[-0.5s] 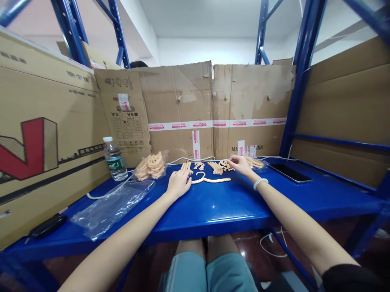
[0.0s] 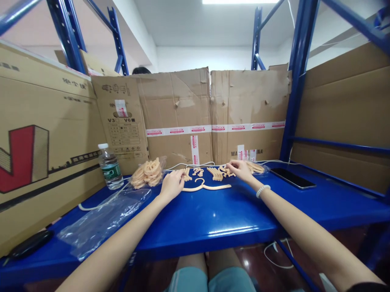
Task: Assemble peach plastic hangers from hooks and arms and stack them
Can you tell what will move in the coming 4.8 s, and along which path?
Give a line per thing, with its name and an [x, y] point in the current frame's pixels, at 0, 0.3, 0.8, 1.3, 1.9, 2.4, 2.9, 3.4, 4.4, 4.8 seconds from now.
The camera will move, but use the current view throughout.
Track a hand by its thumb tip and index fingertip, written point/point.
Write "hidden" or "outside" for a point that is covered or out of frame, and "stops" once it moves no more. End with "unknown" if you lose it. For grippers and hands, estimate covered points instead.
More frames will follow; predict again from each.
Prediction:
peach hanger arm: [182, 173] [182, 174] [183, 174] [184, 173] [184, 161] [198, 173] [186, 178] [184, 186] stops
peach hanger hook: [196, 171] [196, 171] [196, 171] [194, 171] [201, 152] [215, 172] [211, 169] [214, 177] [210, 180] [210, 181]
left hand: [187, 180]/[186, 175] [184, 180]/[184, 176] [185, 182]/[185, 178] [186, 181]/[186, 178] [189, 167]/[190, 167] [202, 183]/[198, 175] [203, 186]/[197, 186] [201, 190]/[198, 191] [202, 190]/[199, 191] [205, 192]/[200, 192]
right hand: [224, 167]/[224, 166] [212, 169]/[213, 168] [198, 170]/[197, 167] [191, 172]/[190, 168] [199, 151]/[199, 153] [216, 167]/[211, 168] [208, 178]/[215, 177] [205, 183]/[205, 184] [204, 183]/[204, 187] [204, 185]/[206, 189]

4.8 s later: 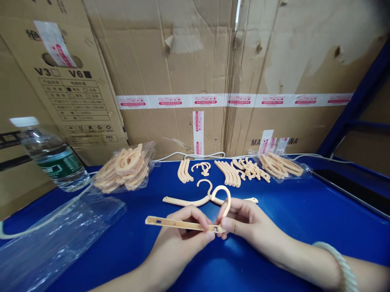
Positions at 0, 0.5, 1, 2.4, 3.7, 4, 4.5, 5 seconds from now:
peach hanger arm: [181, 225] [182, 227] [183, 213] [179, 202] [185, 202] [188, 201] [188, 203] [175, 201]
peach hanger hook: [226, 200] [228, 203] [231, 205] [198, 195] [199, 208] [201, 205] [206, 200] [205, 185]
peach hanger arm: [222, 171] [222, 171] [222, 171] [223, 173] [230, 192] [230, 194] [231, 198] [232, 194]
left hand: [217, 231]/[207, 231] [220, 236]/[206, 237] [217, 226]/[205, 223] [212, 218]/[196, 203] [217, 228]/[201, 207] [218, 229]/[203, 213] [218, 226]/[201, 212] [201, 205]/[190, 204]
right hand: [218, 224]/[220, 224] [214, 226]/[221, 224] [213, 231]/[222, 226] [237, 181]/[230, 178] [218, 216]/[214, 205] [217, 220]/[216, 211] [216, 225]/[217, 217] [227, 202]/[229, 192]

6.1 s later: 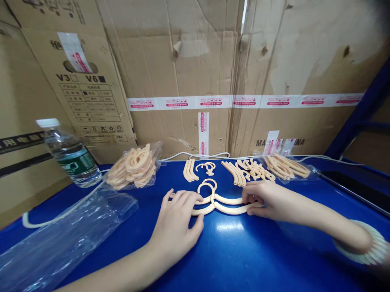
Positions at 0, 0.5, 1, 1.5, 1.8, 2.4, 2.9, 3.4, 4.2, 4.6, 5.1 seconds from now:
peach hanger arm: [200, 212] [201, 206] [202, 204] [202, 203] [203, 203] [204, 202] [204, 203] [195, 205] stops
peach hanger hook: [211, 190] [213, 184] stops
peach hanger arm: [234, 211] [234, 206] [234, 204] stops
peach hanger hook: [199, 165] [199, 165] [199, 165] [199, 165] [199, 165] [199, 165] [199, 165] [199, 165] [199, 165] [201, 166] [207, 164]
left hand: [198, 215]/[206, 207] [193, 207]/[201, 206] [192, 209]/[202, 205] [195, 210]/[204, 203] [195, 210]/[204, 203] [196, 211]/[204, 206] [196, 211]/[205, 206] [189, 178]/[196, 177] [189, 153]/[190, 149] [194, 183]/[194, 177] [192, 183]/[193, 177]
right hand: [253, 209]/[249, 208] [250, 207]/[242, 198] [252, 202]/[247, 199] [264, 203]/[250, 193] [263, 205]/[250, 194] [256, 202]/[248, 195] [253, 200]/[249, 196] [236, 180]/[231, 177] [213, 172]/[201, 165] [209, 174]/[202, 167] [205, 164]/[204, 162]

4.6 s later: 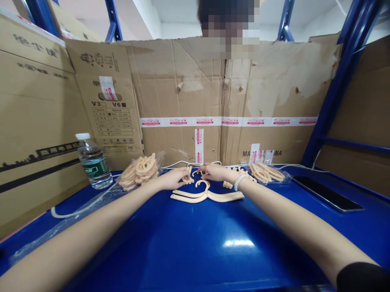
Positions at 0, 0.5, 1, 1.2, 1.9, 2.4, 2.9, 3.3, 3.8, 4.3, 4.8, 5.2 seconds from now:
peach hanger arm: [185, 176] [187, 174] [188, 166] [204, 180] [199, 193] [182, 201] [184, 208] [186, 213] [185, 208] [187, 210] [185, 199] [185, 198]
peach hanger hook: [197, 172] [202, 170] [213, 174] [218, 170] [222, 169] [220, 181] [210, 185] stops
left hand: [190, 185]/[191, 180] [189, 185]/[190, 181] [188, 177]/[194, 178] [207, 201]/[212, 199] [206, 209]/[201, 190] [201, 206]/[195, 209] [202, 210]/[201, 216] [206, 215]/[206, 224] [205, 213]/[203, 217] [205, 213]/[204, 219] [205, 207]/[200, 203] [209, 208]/[201, 205]
right hand: [203, 178]/[197, 173] [199, 169]/[199, 168] [217, 173]/[216, 174] [219, 176]/[219, 175] [218, 179]/[224, 181] [208, 196]/[210, 196] [207, 198]/[208, 200] [206, 205]/[211, 207] [207, 199]/[210, 203] [206, 201]/[209, 207] [204, 200]/[210, 204] [203, 203]/[208, 206]

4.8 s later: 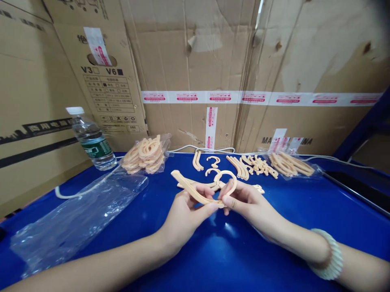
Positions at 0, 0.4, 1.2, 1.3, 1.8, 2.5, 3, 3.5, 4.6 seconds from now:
peach hanger arm: [195, 192] [195, 191] [193, 188] [191, 187] [189, 187] [195, 188] [194, 191] [194, 192] [204, 197]
peach hanger hook: [232, 181] [231, 184] [227, 178] [227, 177] [216, 175] [212, 181] [211, 195] [216, 192] [218, 178]
peach hanger arm: [235, 165] [235, 165] [235, 163] [236, 163] [233, 165] [236, 179] [231, 185] [238, 193] [236, 201]
left hand: [221, 205]/[214, 199] [226, 207]/[214, 201] [221, 198]/[210, 195] [220, 198]/[210, 195] [218, 197]/[207, 192] [222, 206]/[210, 196] [220, 215]/[210, 205] [220, 215]/[206, 205] [199, 195]/[204, 193]
right hand: [221, 198]/[227, 202] [219, 203]/[224, 204] [238, 175]/[234, 178] [237, 172]/[235, 175] [248, 163]/[246, 165] [225, 202]/[222, 190] [221, 211]/[220, 200] [217, 223]/[223, 210] [252, 199]/[252, 197]

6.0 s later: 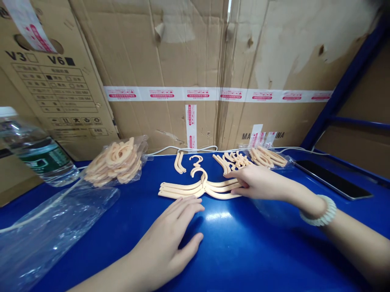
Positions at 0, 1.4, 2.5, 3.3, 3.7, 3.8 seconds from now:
peach hanger arm: [180, 196] [192, 196] [191, 202] stops
left hand: [197, 232]/[207, 213] [194, 220]/[199, 203] [180, 203]/[192, 194] [178, 203]/[191, 195] [179, 205]/[190, 192] [179, 207]/[190, 192]
right hand: [235, 190]/[225, 180] [235, 192]/[230, 187] [236, 196]/[228, 188] [236, 192]/[232, 188] [242, 193]/[229, 180] [243, 190]/[232, 181]

